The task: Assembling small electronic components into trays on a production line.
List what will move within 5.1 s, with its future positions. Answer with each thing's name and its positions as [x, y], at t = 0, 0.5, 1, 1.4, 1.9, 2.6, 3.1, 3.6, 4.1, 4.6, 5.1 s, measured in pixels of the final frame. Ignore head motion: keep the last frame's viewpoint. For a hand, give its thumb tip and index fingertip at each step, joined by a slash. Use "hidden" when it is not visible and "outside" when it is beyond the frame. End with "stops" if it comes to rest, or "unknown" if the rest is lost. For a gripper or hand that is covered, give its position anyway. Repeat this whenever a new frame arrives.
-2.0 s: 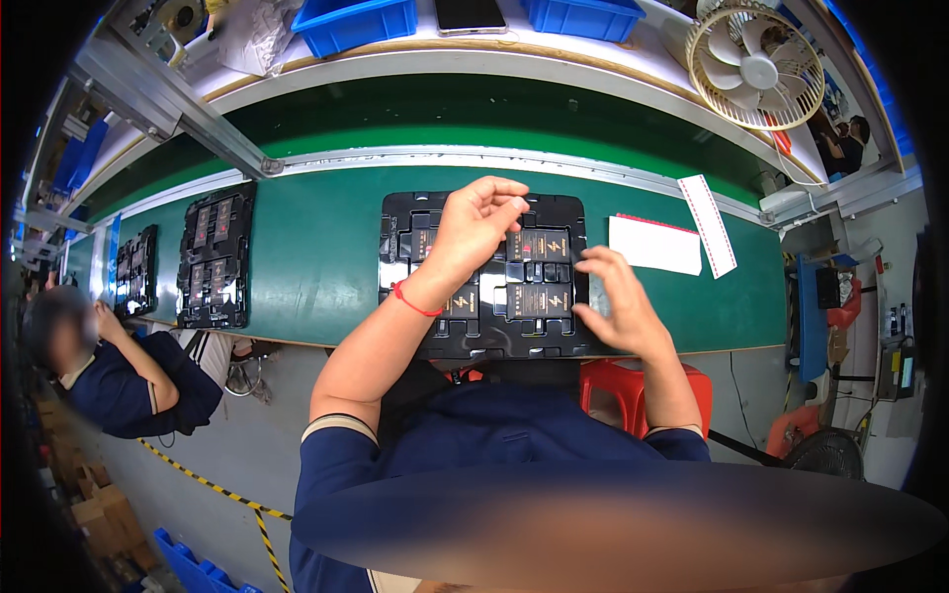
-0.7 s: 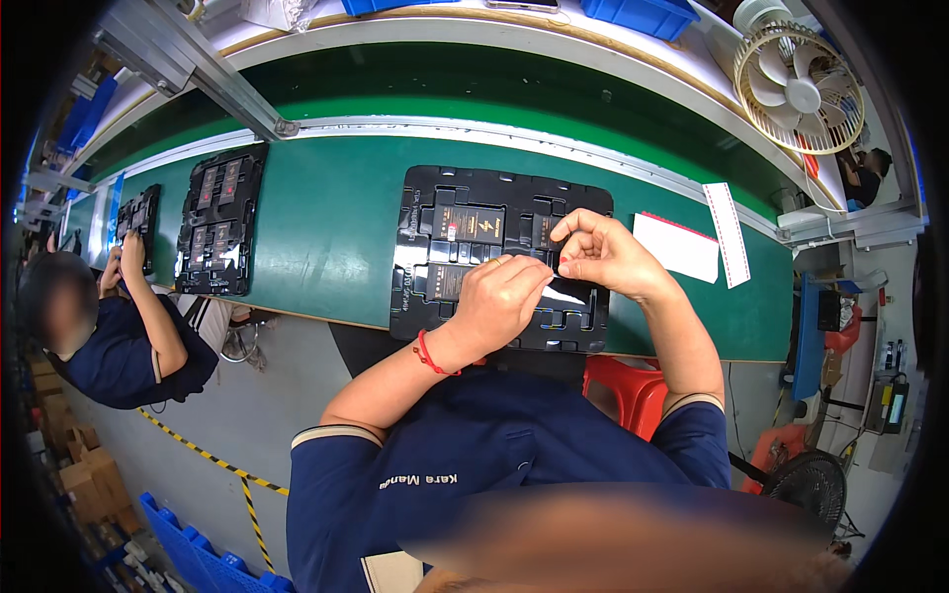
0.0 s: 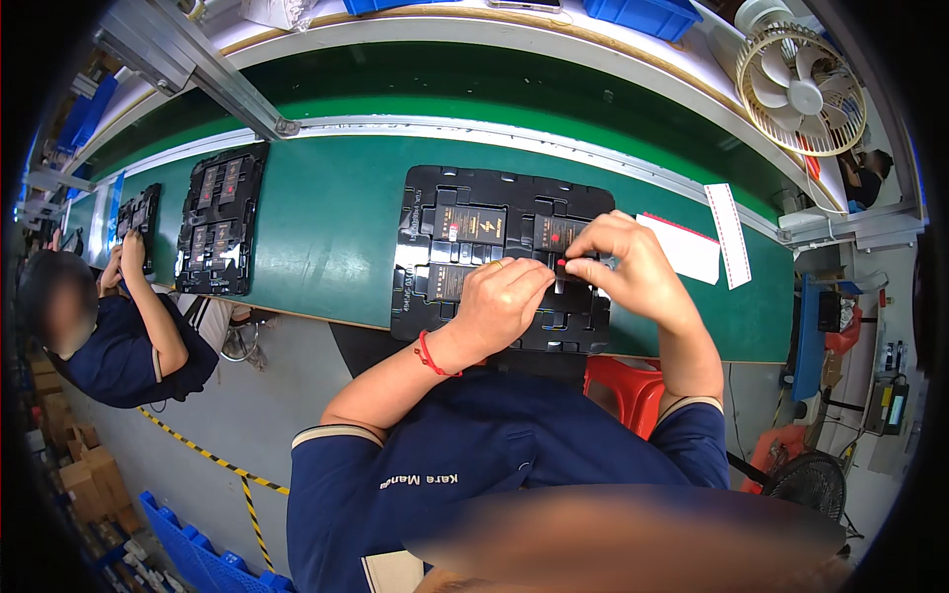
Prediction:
black plastic battery tray: [504, 258] [504, 258] [504, 258] [504, 258] [504, 258] [504, 258] [504, 258] [504, 258] [504, 258] [505, 261] [475, 233]
black phone battery: [454, 283] [454, 283] [454, 283] [454, 283] [467, 285] [469, 290] [465, 290] [463, 289] [447, 303] [456, 295] [456, 295]
small sticker with red tab: [560, 271] [553, 285] [546, 298] [546, 298] [546, 298] [546, 298] [546, 298] [546, 298] [546, 298] [546, 298] hidden
small sticker with red tab: hidden hidden hidden [650, 223] [602, 227] [470, 243] [446, 263] [440, 267] [440, 283] [441, 299] [442, 316]
left hand: [542, 283]/[547, 275] [540, 287]/[544, 280] [545, 316]/[541, 306] [502, 302]/[500, 294] [437, 282]/[435, 275] [452, 273]/[451, 264] [451, 270]/[449, 263] [450, 269]/[450, 261] [458, 272]/[457, 261] [445, 287]/[428, 254] [426, 254]/[411, 221]
right hand: [574, 271]/[575, 256] [558, 287]/[563, 280] [646, 223]/[646, 210] [648, 230]/[651, 229] [511, 295]/[467, 258] [487, 233]/[479, 173] [460, 259]/[444, 205] [469, 253]/[452, 216] [471, 268]/[476, 264] [586, 247]/[594, 211] [620, 223]/[619, 213]

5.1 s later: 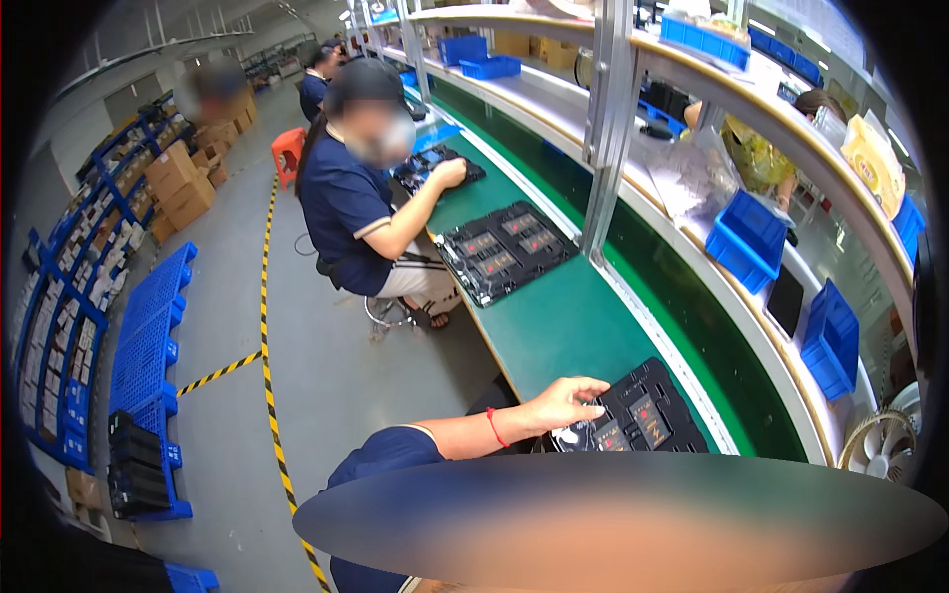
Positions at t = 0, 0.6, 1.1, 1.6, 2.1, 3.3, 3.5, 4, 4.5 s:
black plastic battery tray: [630, 430] [640, 429] [530, 272] [503, 254] [512, 254] stops
small sticker with red tab: hidden hidden hidden hidden hidden hidden [709, 526] [702, 470] [690, 461]
left hand: [601, 411]/[611, 386] [606, 422]/[628, 404] [477, 291]/[483, 278] [474, 275]/[455, 268] [462, 267]/[438, 255] [646, 472]/[676, 464] [649, 471]/[677, 464] [675, 461]/[681, 454] [678, 458]/[683, 454]

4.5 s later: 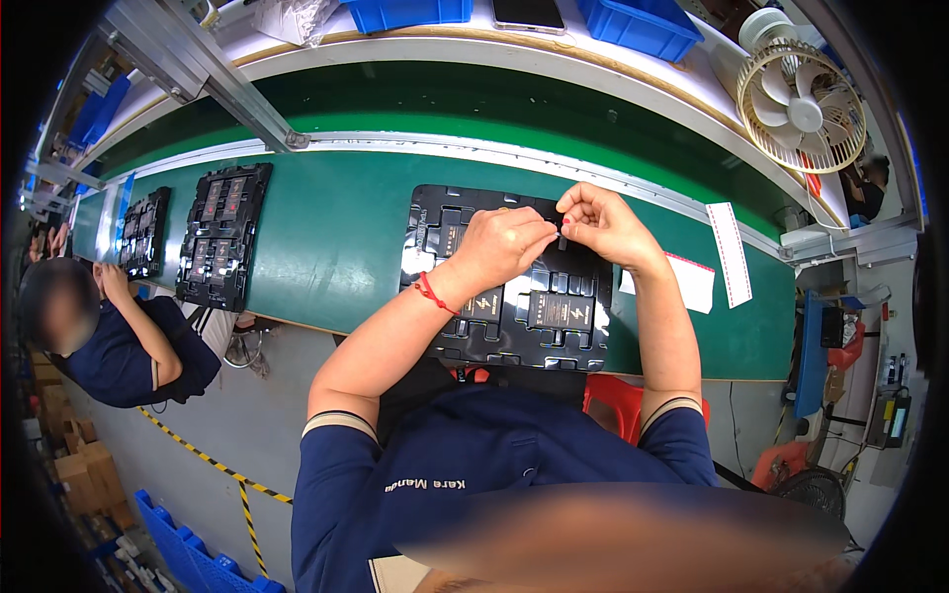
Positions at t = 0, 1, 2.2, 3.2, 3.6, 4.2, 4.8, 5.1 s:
white sticker sheet with red tabs: [675, 280] [675, 280] [675, 280] [665, 279] [652, 288] stops
small sticker with red tab: [565, 230] [563, 225] [553, 260] stops
small sticker with red tab: hidden hidden hidden hidden [661, 274] [621, 279] [569, 286] [563, 291]
left hand: [549, 239]/[550, 232] [549, 239]/[552, 232] [511, 325]/[485, 276] [533, 324]/[538, 313] [523, 323]/[525, 312] [536, 327]/[539, 315] [545, 302]/[547, 292] [546, 303]/[548, 296]
right hand: [562, 230]/[560, 212] [571, 232]/[574, 223] [630, 267]/[640, 269] [641, 257]/[641, 253] [650, 287]/[663, 267] [590, 326]/[592, 286] [571, 277]/[575, 276] [560, 291]/[554, 256]

